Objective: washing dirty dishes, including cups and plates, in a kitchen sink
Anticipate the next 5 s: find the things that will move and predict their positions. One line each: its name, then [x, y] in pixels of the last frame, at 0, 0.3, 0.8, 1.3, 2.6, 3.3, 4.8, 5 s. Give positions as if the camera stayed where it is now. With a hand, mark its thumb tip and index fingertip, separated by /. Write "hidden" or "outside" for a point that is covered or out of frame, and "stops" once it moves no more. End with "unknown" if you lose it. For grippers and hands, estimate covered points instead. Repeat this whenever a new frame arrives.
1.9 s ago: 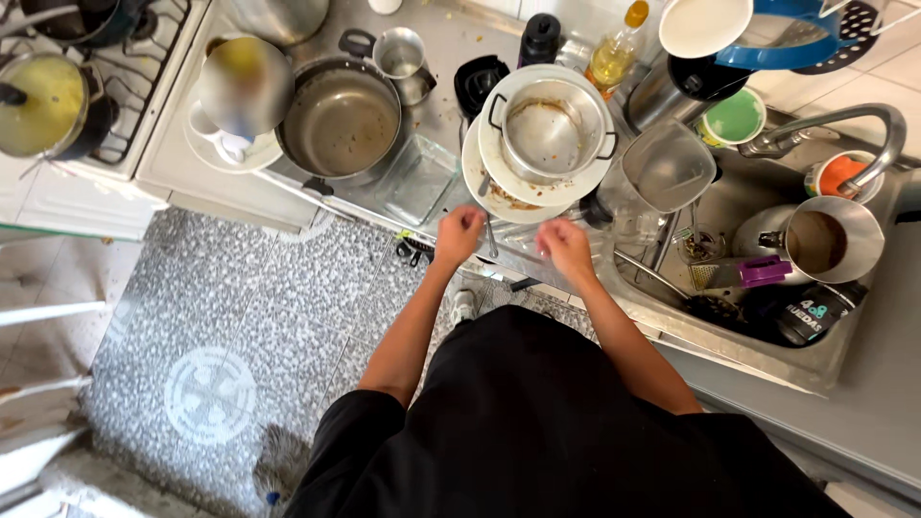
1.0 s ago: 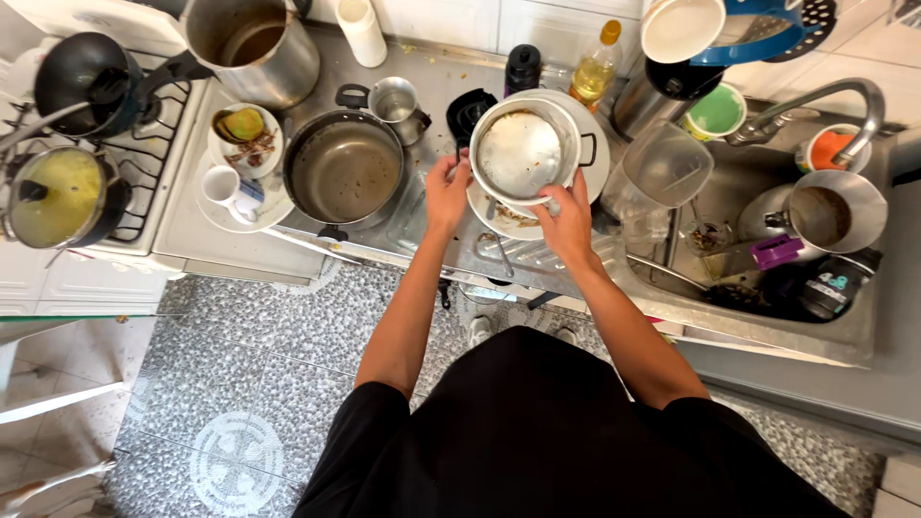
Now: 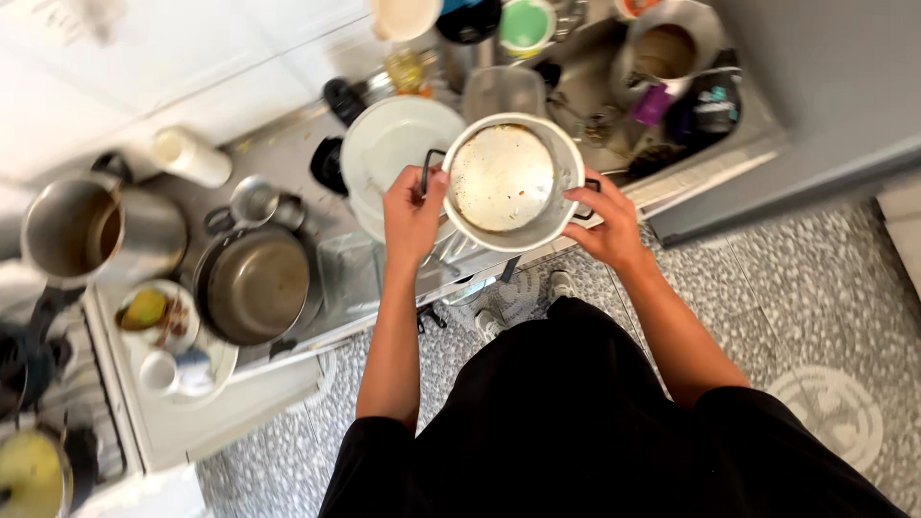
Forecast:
small aluminum pot with black handles: [512, 181] [607, 155] [644, 122] [597, 149] [556, 145] stops
white dinner plate: [396, 155] [396, 155] [396, 155] [396, 155] [405, 160] [393, 186] [650, 128] [634, 103]
left hand: [438, 177]/[436, 192] [569, 165]/[555, 128] [630, 154]/[613, 129] [621, 169]/[587, 164] [387, 208]/[384, 218] [382, 237]/[374, 244] [594, 158]/[589, 151] [581, 124]/[579, 120]
right hand: [550, 228]/[565, 193] [651, 204]/[663, 172] [697, 133]/[706, 116] [624, 156]/[630, 140] [449, 190]/[459, 193] [439, 203]/[450, 200] [715, 97]/[708, 91] [694, 63]/[693, 58]

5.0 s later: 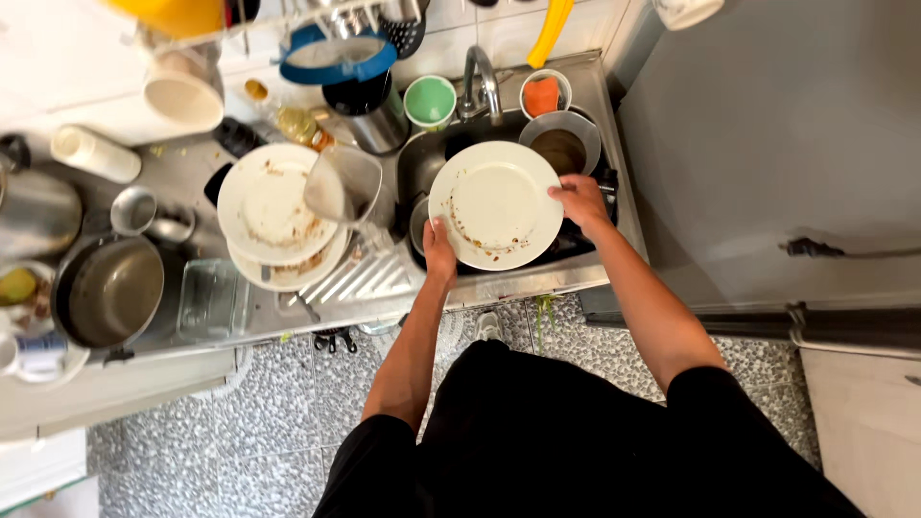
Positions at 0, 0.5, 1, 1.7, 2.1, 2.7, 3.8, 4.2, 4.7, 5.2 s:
white dinner plate: [495, 206] [491, 176] [495, 169] [517, 164] [534, 139] [515, 118] [535, 116] [547, 128] [536, 156] [506, 183]
left hand: [436, 215]/[441, 210] [433, 181]/[442, 182] [435, 172]/[446, 175] [452, 149]/[464, 157] [467, 152]/[464, 154] [462, 148]/[459, 141] [506, 162]/[467, 135] [514, 183]/[492, 163] [495, 184]/[487, 171] [455, 198]/[456, 188]
right hand: [549, 185]/[556, 177] [523, 91]/[518, 85] [495, 89]/[494, 77] [556, 142]/[559, 133] [574, 120]/[580, 108] [558, 100]/[563, 92] [576, 94]/[587, 85] [592, 116]/[601, 109] [581, 153]/[590, 151] [506, 106]/[501, 108]

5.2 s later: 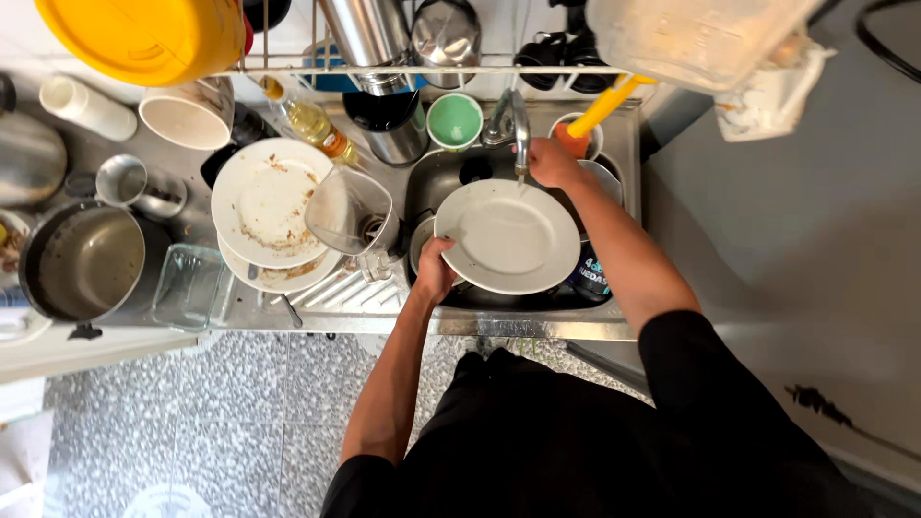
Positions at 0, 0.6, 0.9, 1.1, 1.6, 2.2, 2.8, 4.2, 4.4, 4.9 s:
white dinner plate: [507, 236] [493, 223] [497, 224] [497, 223] [498, 221] [500, 224] [495, 237] [461, 254] stops
orange sponge: [571, 140] [571, 140] [571, 140] [565, 132] [603, 127] [591, 143] [514, 163] [435, 131] [431, 123] [448, 116]
left hand: [452, 240]/[455, 227] [441, 232]/[446, 219] [444, 229]/[449, 218] [444, 229]/[449, 218] [446, 229]/[451, 222] [448, 232]/[452, 221] [444, 247]/[447, 233] [418, 267]/[426, 250] stops
right hand: [522, 157]/[517, 156] [533, 122]/[527, 116] [565, 143]/[570, 115] [566, 131]/[574, 130] [606, 115]/[617, 113] [597, 126]/[591, 128] [513, 166]/[520, 162] [436, 144]/[435, 128] [427, 138]/[429, 116] [445, 108]/[449, 120]

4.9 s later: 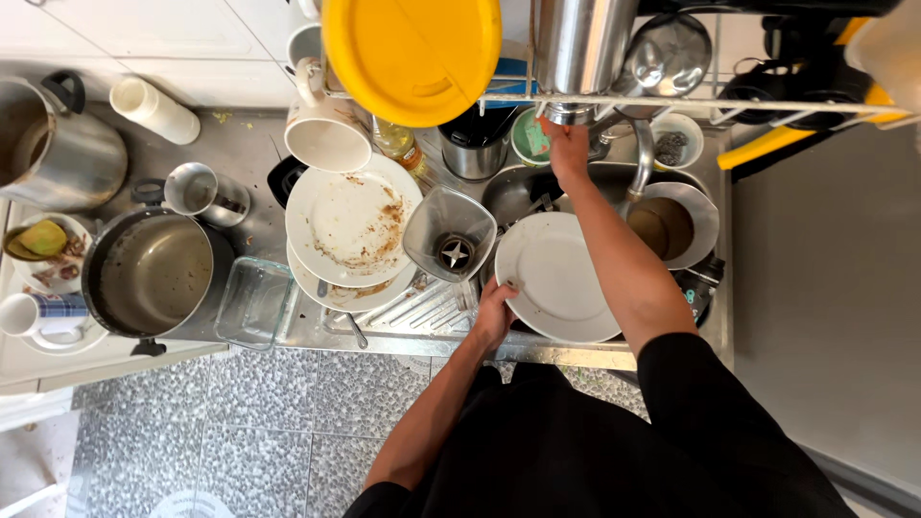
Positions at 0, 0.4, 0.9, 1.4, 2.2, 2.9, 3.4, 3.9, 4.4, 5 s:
white dinner plate: [561, 278] [569, 275] [593, 306] [581, 306] [606, 304] [611, 282] [613, 270] [605, 272] [593, 275] [581, 283]
orange sponge: [545, 132] [592, 220] [575, 252] [561, 293] [570, 279] [550, 295] [556, 310] [576, 292] [579, 265] [608, 307]
left hand: [516, 293]/[519, 273] [528, 297]/[526, 271] [544, 317]/[546, 288] [528, 321]/[535, 288] [553, 317]/[560, 286] [529, 273]/[563, 270] [539, 270]/[563, 274] [545, 268]/[559, 270] [537, 273]/[546, 270] [541, 305]/[533, 280]
right hand: [547, 124]/[547, 136] [595, 218]/[599, 202] [571, 260]/[573, 246] [565, 292]/[558, 284] [568, 296]/[560, 272] [556, 307]/[540, 288] [569, 324]/[549, 310] [585, 316]/[569, 287] [584, 285]/[575, 258] [610, 309]/[598, 295]

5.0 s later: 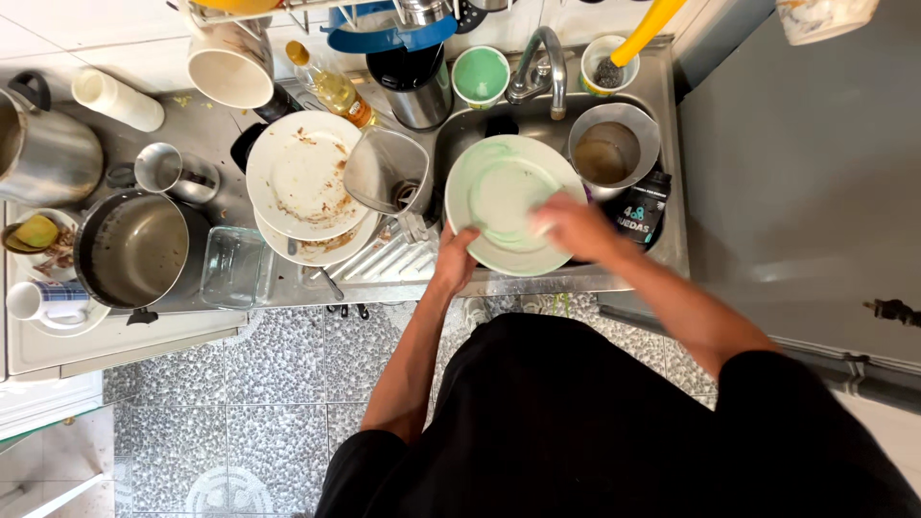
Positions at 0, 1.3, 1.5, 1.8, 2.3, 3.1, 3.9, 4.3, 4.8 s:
white dinner plate: [515, 204] [529, 208] [515, 203] [528, 209] [530, 212] [505, 209] [551, 222] [548, 218] [532, 219]
orange sponge: [541, 223] [534, 155] [501, 215] [518, 163] [537, 177] [568, 200] hidden hidden [625, 210]
left hand: [479, 229]/[472, 208] [491, 236]/[484, 206] [479, 233]/[471, 205] [490, 242]/[482, 215] [493, 243]/[485, 213] [473, 223]/[465, 185] [526, 261]/[556, 243] [487, 225]/[485, 221] [469, 205]/[482, 213]
right hand: [545, 225]/[530, 213] [523, 176]/[520, 157] [506, 221]/[495, 212] [522, 183]/[512, 161] [554, 180]/[543, 165] [573, 185]/[576, 170] [577, 216]/[589, 205] [591, 235]/[599, 222] [616, 221]/[628, 197]

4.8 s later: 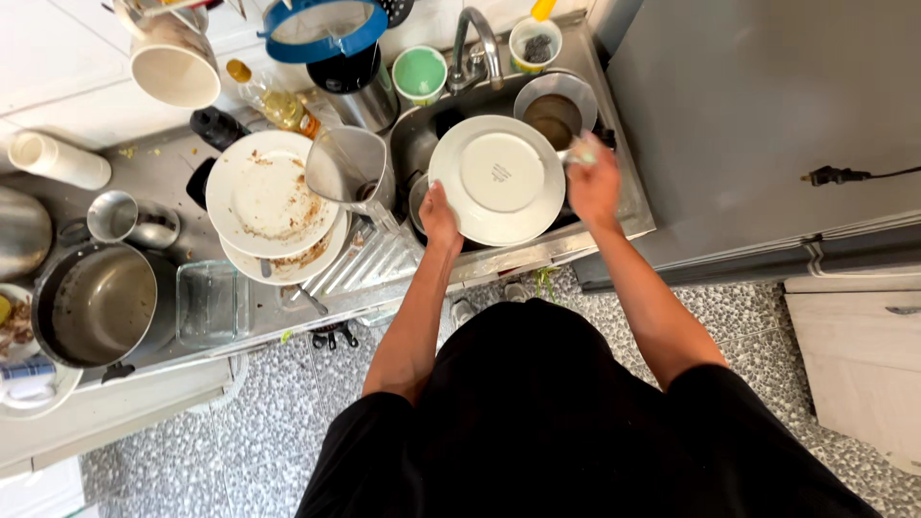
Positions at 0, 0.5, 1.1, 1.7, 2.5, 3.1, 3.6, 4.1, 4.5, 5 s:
white dinner plate: [497, 180] [498, 178] [496, 192] [486, 180] [470, 157] [495, 184] [497, 193] [499, 192] [499, 182] [486, 154]
orange sponge: [580, 151] [474, 147] [463, 149] [472, 219] [492, 202] [540, 171] [519, 163] [518, 142] [539, 143] [564, 100]
left hand: [435, 179]/[448, 185] [440, 165]/[453, 182] [444, 167]/[457, 184] [427, 167]/[440, 183] [407, 161]/[421, 163] [438, 165]/[449, 179] [443, 168]/[451, 186] [443, 168]/[451, 185] [438, 162]/[450, 170] [423, 151]/[436, 157]
right hand: [574, 164]/[580, 138] [474, 171]/[465, 147] [474, 158]/[454, 141] [476, 228]/[469, 212] [493, 216]/[495, 190] [529, 180]/[527, 163] [522, 180]/[518, 159] [518, 158]/[513, 137] [541, 153]/[535, 133] [564, 113]/[568, 101]

